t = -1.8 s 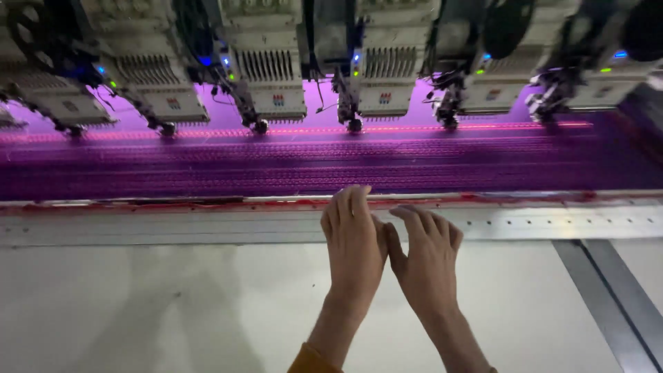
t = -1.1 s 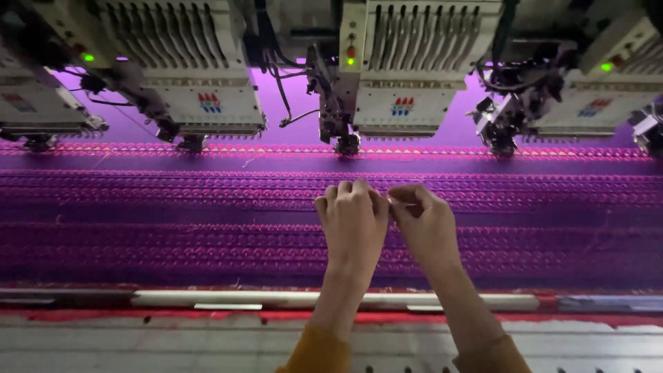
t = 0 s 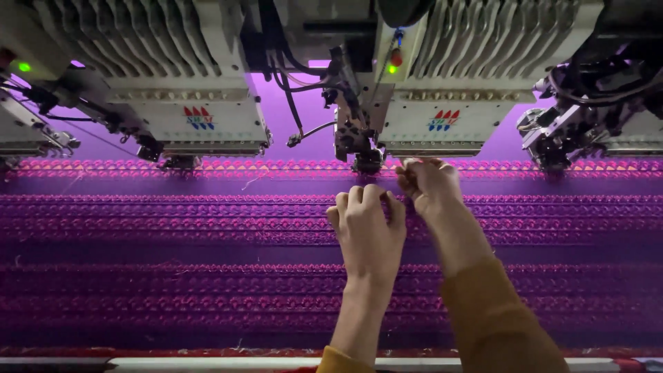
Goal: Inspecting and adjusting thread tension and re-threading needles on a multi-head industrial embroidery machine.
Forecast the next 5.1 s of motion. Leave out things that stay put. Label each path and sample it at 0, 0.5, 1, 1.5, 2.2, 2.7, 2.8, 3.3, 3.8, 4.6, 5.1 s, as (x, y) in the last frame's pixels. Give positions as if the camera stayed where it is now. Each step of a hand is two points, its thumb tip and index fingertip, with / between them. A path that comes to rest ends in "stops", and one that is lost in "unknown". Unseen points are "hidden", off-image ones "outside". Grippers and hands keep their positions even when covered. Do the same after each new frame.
thin pink thread: (395, 178) (398, 182) (418, 195) (405, 180) (396, 179) (402, 194) (404, 196) (410, 182) (404, 182) (399, 198) (411, 185)
left hand: (386, 200)/(386, 206) (387, 198)/(387, 201) (411, 186)/(413, 201) (394, 188)/(397, 190) (395, 197)/(395, 192) (410, 206)/(414, 199) (408, 203)/(413, 204) (429, 211)/(443, 228) (418, 209)/(429, 222) (402, 222)/(409, 240) (403, 223)/(412, 232)
right hand: (409, 165)/(416, 163) (408, 176)/(422, 166) (432, 242)/(422, 207) (424, 178)/(442, 174) (405, 183)/(403, 177) (427, 295)/(400, 299) (431, 260)/(402, 253) (422, 151)/(435, 152) (426, 168)/(412, 167) (446, 171)/(439, 158) (438, 202)/(435, 198)

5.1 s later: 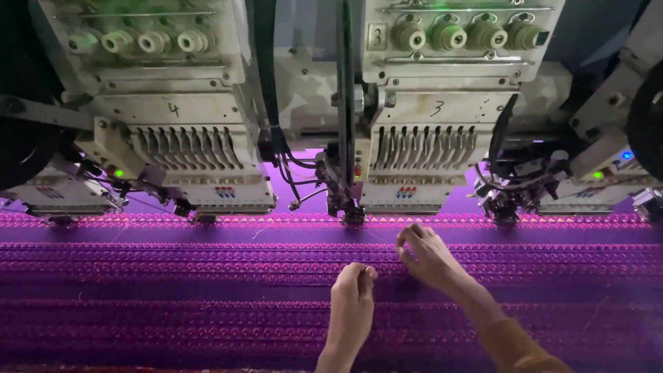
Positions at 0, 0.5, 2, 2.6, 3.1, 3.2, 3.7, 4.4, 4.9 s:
left hand: (368, 272)/(375, 278) (370, 276)/(379, 248) (92, 333)/(93, 350) (137, 289)/(160, 297) (223, 242)/(225, 236) (232, 243)/(235, 231) (212, 278)/(225, 278) (164, 339)/(174, 339) (74, 365)/(100, 371)
right hand: (403, 251)/(400, 247) (392, 265)/(394, 284) outside (235, 249)/(235, 238) (261, 233)/(263, 235) (261, 235)/(266, 236) (245, 283)/(247, 276) (250, 299)/(245, 300) (207, 313)/(210, 314)

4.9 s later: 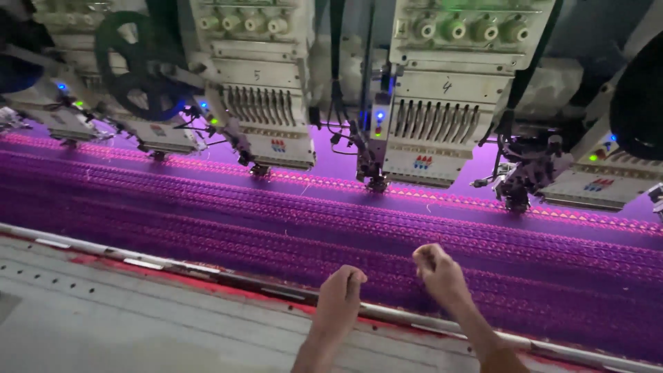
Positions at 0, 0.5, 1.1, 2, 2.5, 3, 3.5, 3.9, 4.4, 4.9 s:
left hand: (357, 271)/(364, 282) outside outside outside outside outside outside outside/(155, 371) (230, 369)/(231, 358) (251, 322)/(251, 323)
right hand: (417, 257)/(416, 259) outside outside outside outside outside outside outside outside/(252, 370) (266, 324)/(271, 314)

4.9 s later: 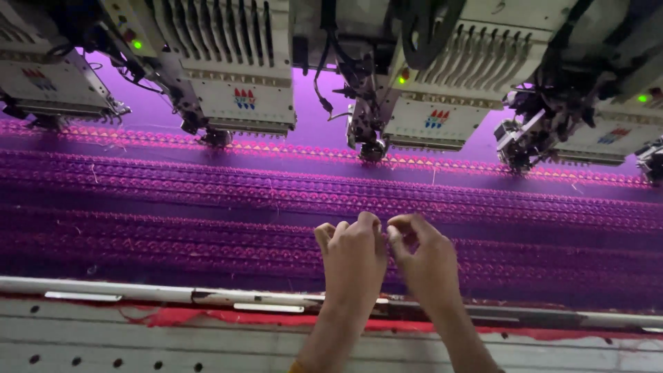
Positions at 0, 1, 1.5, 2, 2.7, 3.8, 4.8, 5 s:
thin pink thread: hidden (395, 162) (397, 163) (396, 172) (401, 166) (401, 164) (412, 170) (400, 161)
left hand: (379, 231)/(379, 232) (390, 184)/(391, 184) (389, 177)/(391, 176) (400, 173)/(401, 193) (402, 172)/(409, 168) (401, 176)/(402, 174) (416, 192)/(420, 198) (408, 172)/(414, 180)
right hand: (391, 232)/(389, 226) (406, 154)/(408, 157) (406, 159)/(412, 162) (403, 224)/(392, 223) (412, 161)/(420, 164) (410, 158)/(407, 165) (418, 153)/(408, 157) (418, 137)/(405, 137)

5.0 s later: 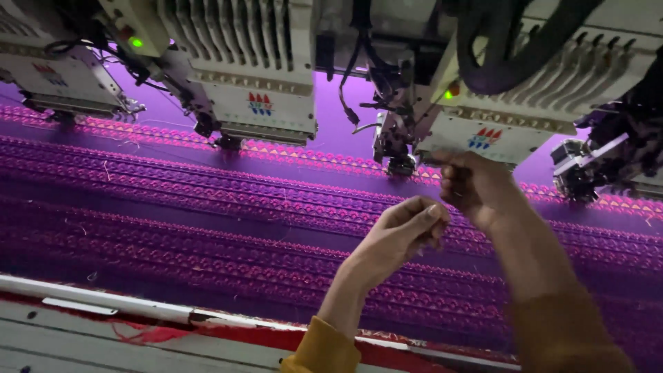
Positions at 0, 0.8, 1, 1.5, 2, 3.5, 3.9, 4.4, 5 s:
thin pink thread: hidden hidden hidden (243, 147) (231, 152) (195, 161) (209, 178) (183, 170) (196, 172)
left hand: (438, 207)/(445, 217) (426, 227)/(420, 238) (321, 201)/(339, 203) (213, 150)/(221, 152) (202, 149)/(210, 150) (154, 169)/(154, 184) (174, 161)/(184, 171) (175, 157)/(192, 169) (185, 160)/(203, 172)
right hand: (454, 156)/(438, 154) (427, 181)/(422, 164) (333, 189)/(331, 182) (264, 149)/(281, 152) (257, 159)/(262, 154) (248, 142)/(243, 143) (246, 129)/(247, 140) (270, 176)/(269, 164) (273, 156)/(283, 150)

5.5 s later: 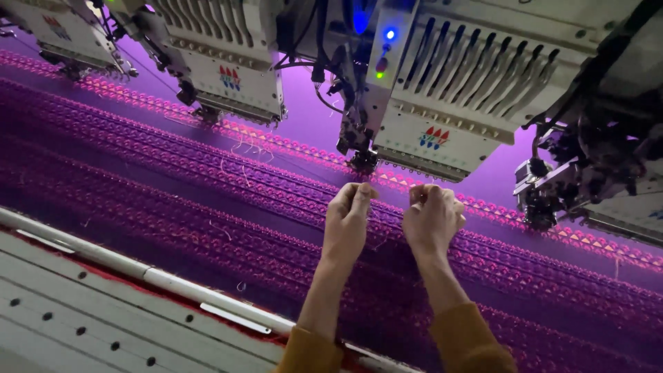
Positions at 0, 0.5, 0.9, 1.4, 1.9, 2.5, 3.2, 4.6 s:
thin pink thread: (377, 199) (375, 203) (381, 202) (380, 190) (378, 183) (393, 179) (397, 207) (362, 185)
left hand: (364, 188)/(378, 201) (364, 190)/(376, 204) (366, 194)/(377, 204) (361, 190)/(375, 199) (358, 189)/(370, 195) (393, 170)/(395, 181) (400, 233)/(398, 244) (363, 199)/(360, 191)
right hand: (419, 199)/(413, 201) (406, 182)/(412, 181) (404, 201)/(401, 202) (399, 179)/(406, 191) (395, 175)/(400, 186) (400, 178)/(424, 190) (398, 187)/(406, 197) (411, 204)/(402, 196)

